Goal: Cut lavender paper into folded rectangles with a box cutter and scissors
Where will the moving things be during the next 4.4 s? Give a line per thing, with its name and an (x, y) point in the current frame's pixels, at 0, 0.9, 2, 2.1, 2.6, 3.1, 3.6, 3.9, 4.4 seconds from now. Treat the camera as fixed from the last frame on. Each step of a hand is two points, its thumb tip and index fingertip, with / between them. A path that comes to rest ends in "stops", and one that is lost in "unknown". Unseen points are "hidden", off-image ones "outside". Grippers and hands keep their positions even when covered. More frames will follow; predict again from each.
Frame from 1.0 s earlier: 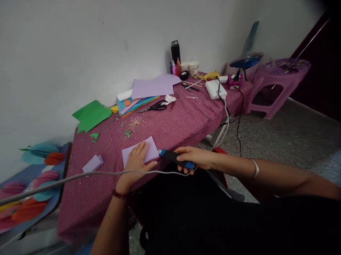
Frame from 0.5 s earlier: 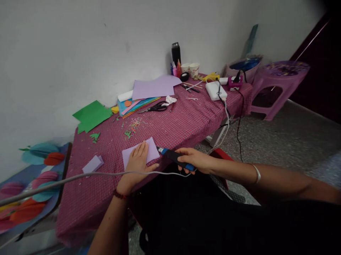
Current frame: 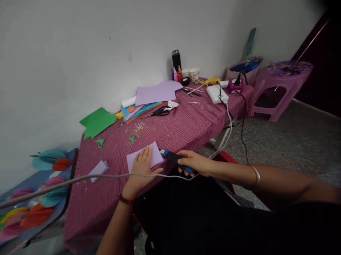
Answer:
black and blue box cutter: (175, 159) (171, 152) (185, 165) (185, 165) (183, 163) (178, 154) (174, 150) (174, 151) (182, 132)
left hand: (162, 169)/(152, 148) (161, 169)/(153, 148) (160, 166)/(153, 149) (160, 166)/(152, 149) (160, 166)/(153, 149) (159, 170)/(151, 149) (155, 164)/(151, 150) (155, 163)/(152, 150) (159, 166)/(152, 150)
right hand: (178, 162)/(174, 160) (175, 153)/(167, 147) (202, 174)/(185, 161) (202, 174)/(185, 162) (199, 173)/(183, 161) (184, 161)/(172, 153) (176, 158)/(169, 148) (175, 159)/(169, 148) (185, 140)/(181, 129)

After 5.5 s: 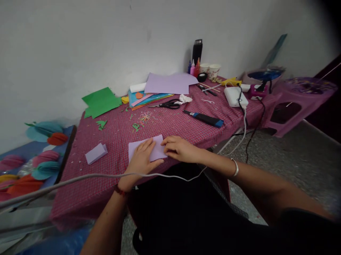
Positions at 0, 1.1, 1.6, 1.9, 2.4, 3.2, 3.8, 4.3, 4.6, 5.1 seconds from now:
lavender paper sheet: (148, 150) (140, 149) (102, 142) (104, 144) (92, 146) (86, 147) (163, 155) (156, 153) (153, 155) (153, 156)
lavender paper sheet: hidden hidden (145, 151) (145, 150) (145, 154) (188, 85) (210, 105) stops
left hand: (163, 161)/(157, 142) (160, 157)/(158, 145) (87, 144)/(92, 140) (90, 144)/(92, 140) (73, 148)/(77, 142) (67, 150)/(69, 143) (153, 166)/(167, 157) (151, 169)/(139, 155) (154, 171)/(153, 162) (153, 172)/(152, 162)
right hand: (167, 154)/(164, 155) (152, 147)/(152, 150) (155, 166)/(146, 144) (155, 164)/(147, 147) (156, 164)/(147, 155) (201, 90)/(197, 88) (186, 145)/(171, 132) (166, 151)/(165, 150) (164, 148)/(159, 140) (164, 148)/(161, 149)

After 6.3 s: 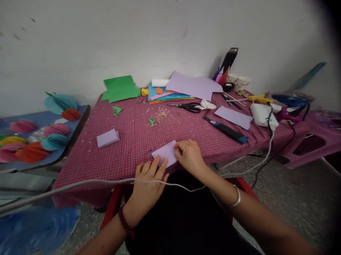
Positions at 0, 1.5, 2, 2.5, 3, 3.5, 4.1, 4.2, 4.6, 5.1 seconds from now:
black and blue box cutter: (226, 130) (226, 130) (226, 130) (226, 130) (226, 130) (224, 128) (224, 139) (225, 138) (230, 138) (228, 143)
lavender paper sheet: (166, 154) (167, 155) (170, 154) (186, 143) (187, 141) (185, 142) (195, 139) (195, 139) (195, 142) (195, 142)
left hand: (165, 173)/(167, 160) (166, 151)/(169, 141) (173, 152)/(168, 151) (188, 142)/(185, 139) (184, 144)/(185, 144) (187, 135)/(188, 132) (199, 141)/(201, 136) (199, 142)/(200, 136) (202, 150)/(200, 139) (202, 150)/(200, 138)
right hand: (179, 149)/(175, 149) (179, 163)/(175, 161) (183, 163)/(176, 160) (193, 161)/(186, 151) (196, 159)/(191, 145) (232, 135)/(231, 127) (238, 144)/(229, 136) (240, 143)/(231, 136) (244, 143)/(238, 140) (244, 144)/(235, 142)

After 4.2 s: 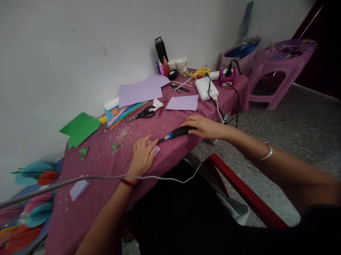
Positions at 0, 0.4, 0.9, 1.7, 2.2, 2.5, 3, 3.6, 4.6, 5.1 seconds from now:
black and blue box cutter: (177, 132) (181, 130) (178, 137) (173, 140) (173, 142) (174, 141) (169, 144) (169, 149) (162, 149) (167, 125)
lavender paper sheet: (152, 147) (153, 151) (153, 151) (153, 150) (155, 152) (148, 156) stops
left hand: (156, 148)/(158, 141) (162, 154)/(158, 144) (162, 154)/(157, 143) (158, 150)/(157, 137) (160, 152)/(160, 139) (149, 143)/(147, 133) unknown
right hand: (188, 132)/(180, 128) (190, 130)/(187, 129) (187, 133)/(182, 134) (180, 143)/(170, 138) (179, 143)/(170, 139) (180, 143)/(171, 140) (176, 146)/(167, 143) (174, 151)/(165, 147) (170, 150)/(161, 145) (172, 129)/(169, 121)

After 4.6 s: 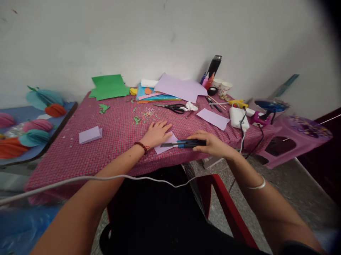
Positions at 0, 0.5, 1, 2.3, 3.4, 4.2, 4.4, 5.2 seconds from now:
black and blue box cutter: (186, 144) (193, 127) (194, 128) (198, 129) stops
lavender paper sheet: (166, 143) (168, 143) (166, 143) (125, 119) (136, 129) (146, 139) (148, 140) (150, 143)
left hand: (171, 131)/(171, 124) (166, 147)/(164, 126) (166, 148)/(165, 124) (135, 123)/(132, 115) (137, 139)/(124, 114) (141, 140)/(139, 127) (143, 141)/(140, 126) (136, 144)/(137, 145)
right hand: (193, 148)/(187, 140) (197, 133)/(197, 125) (196, 133)/(196, 126) (139, 121)/(135, 116) (137, 142)/(134, 122) (146, 140)/(143, 136) (149, 140)/(145, 138) (153, 143)/(153, 142)

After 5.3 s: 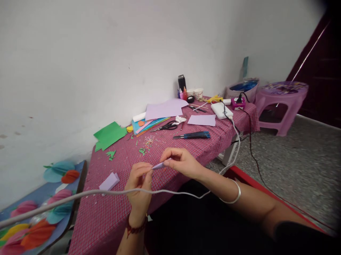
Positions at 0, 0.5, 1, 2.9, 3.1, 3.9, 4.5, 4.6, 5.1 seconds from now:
lavender paper sheet: (160, 165) (163, 170) (161, 173) (103, 183) stops
lavender paper sheet: (202, 120) (202, 120) (202, 120) (175, 129) (158, 151) (164, 165) stops
right hand: (163, 163)/(162, 163) (165, 168)/(163, 169) (170, 163)/(173, 165) (182, 126)/(180, 128) (170, 146)/(169, 146) (176, 166)/(174, 167) (171, 160)/(171, 162) stops

